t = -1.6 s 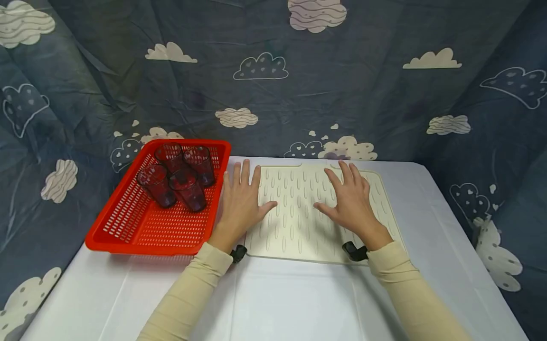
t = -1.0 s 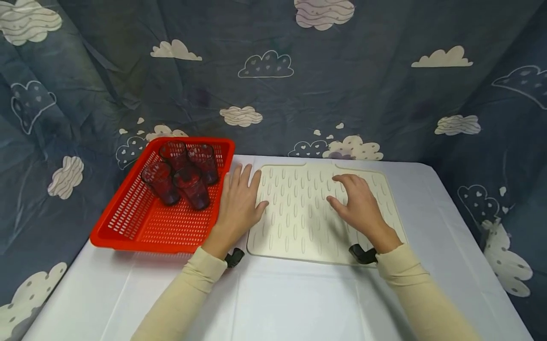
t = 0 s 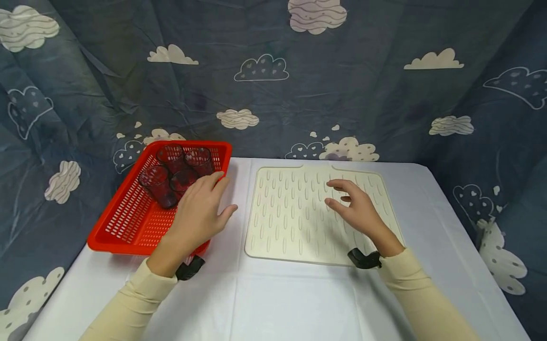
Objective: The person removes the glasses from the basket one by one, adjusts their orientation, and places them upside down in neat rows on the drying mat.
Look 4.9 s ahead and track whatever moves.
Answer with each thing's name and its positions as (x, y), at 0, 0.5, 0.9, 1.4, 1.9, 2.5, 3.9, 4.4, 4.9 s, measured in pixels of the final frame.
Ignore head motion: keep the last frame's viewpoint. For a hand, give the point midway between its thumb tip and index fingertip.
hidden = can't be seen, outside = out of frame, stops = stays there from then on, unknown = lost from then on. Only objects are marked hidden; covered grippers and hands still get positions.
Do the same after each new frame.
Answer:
smoky blue drinking glass: (183, 184) (183, 184) (183, 184) (183, 184) (183, 184) (183, 184) (194, 195) (190, 195) (182, 179)
left hand: (241, 193) (205, 174) (203, 174) (203, 178) (203, 180) (204, 181) (205, 189) (201, 188) (188, 168)

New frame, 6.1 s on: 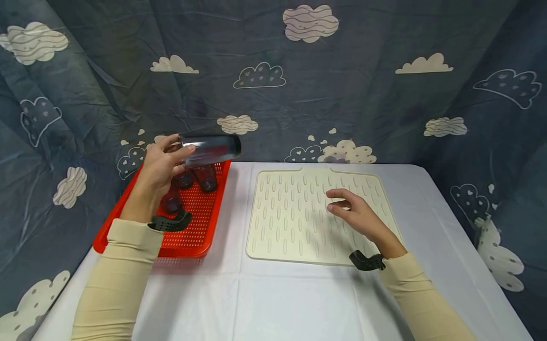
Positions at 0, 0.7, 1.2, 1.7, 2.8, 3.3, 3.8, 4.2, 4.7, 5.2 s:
smoky blue drinking glass: (208, 149) (270, 160) (289, 173) (302, 183) (311, 192) (332, 183) (359, 169) (372, 168) (375, 171) (372, 176)
left hand: (197, 140) (258, 155) (278, 167) (287, 176) (296, 185) (288, 188) (279, 192) (280, 194) (280, 196) (279, 198)
right hand: (334, 200) (337, 197) (341, 193) (337, 185) (335, 193) (355, 184) (383, 168) (392, 161) (390, 157) (383, 161)

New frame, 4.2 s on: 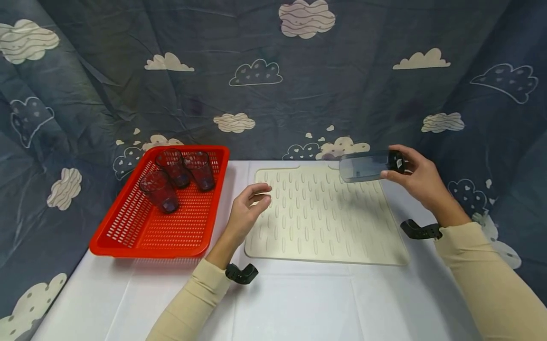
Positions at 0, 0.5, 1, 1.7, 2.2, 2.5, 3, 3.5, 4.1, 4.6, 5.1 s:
left hand: (278, 192) (278, 195) (277, 197) (277, 199) (278, 199) (279, 200) (278, 200) (280, 202) (278, 201) (249, 199) (201, 182)
right hand: (390, 158) (388, 154) (381, 158) (378, 162) (381, 161) (381, 160) (379, 159) (378, 161) (376, 157) (362, 161) (341, 178)

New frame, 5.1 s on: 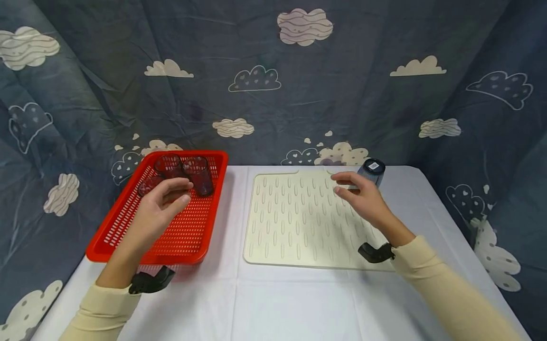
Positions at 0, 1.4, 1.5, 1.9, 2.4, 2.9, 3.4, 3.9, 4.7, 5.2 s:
smoky blue drinking glass: (150, 188) (150, 188) (150, 188) (150, 188) (158, 199) (160, 199) (159, 201) (150, 200) (130, 183) (139, 175)
left hand: (199, 187) (169, 178) (169, 179) (169, 184) (170, 188) (171, 192) (172, 192) (162, 192) (135, 174) (142, 164)
right hand: (340, 183) (308, 214) (307, 215) (308, 216) (315, 217) (323, 215) (327, 214) (332, 213) (333, 210) (338, 210)

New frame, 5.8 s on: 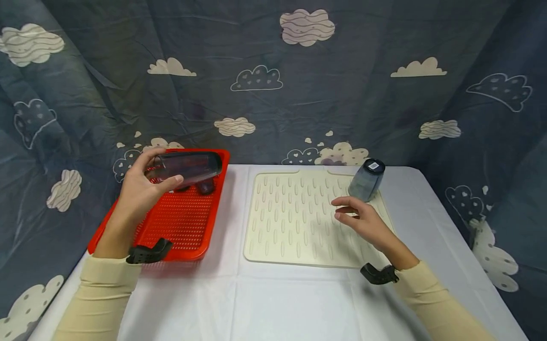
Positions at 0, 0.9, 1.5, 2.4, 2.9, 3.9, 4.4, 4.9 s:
smoky blue drinking glass: (185, 169) (231, 175) (265, 187) (295, 205) (301, 209) (302, 211) (310, 193) (328, 157)
left hand: (184, 162) (228, 169) (256, 182) (285, 198) (291, 201) (292, 203) (278, 197) (277, 203)
right hand: (341, 208) (336, 205) (331, 205) (329, 204) (325, 207) (325, 209) (333, 192) (350, 154)

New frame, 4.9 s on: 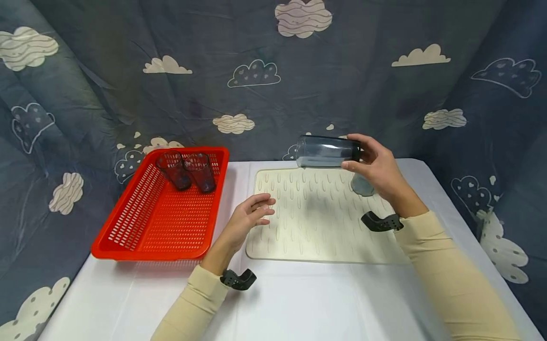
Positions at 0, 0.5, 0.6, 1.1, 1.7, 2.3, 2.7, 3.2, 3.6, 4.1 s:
smoky blue drinking glass: (328, 152) (329, 154) (329, 157) (329, 165) (326, 171) stops
left hand: (278, 200) (278, 203) (278, 203) (276, 204) (278, 205) (279, 208) stops
right hand: (351, 149) (348, 142) (347, 143) (340, 150) (334, 155) (331, 157) (330, 156) (332, 158) (333, 159) (336, 152)

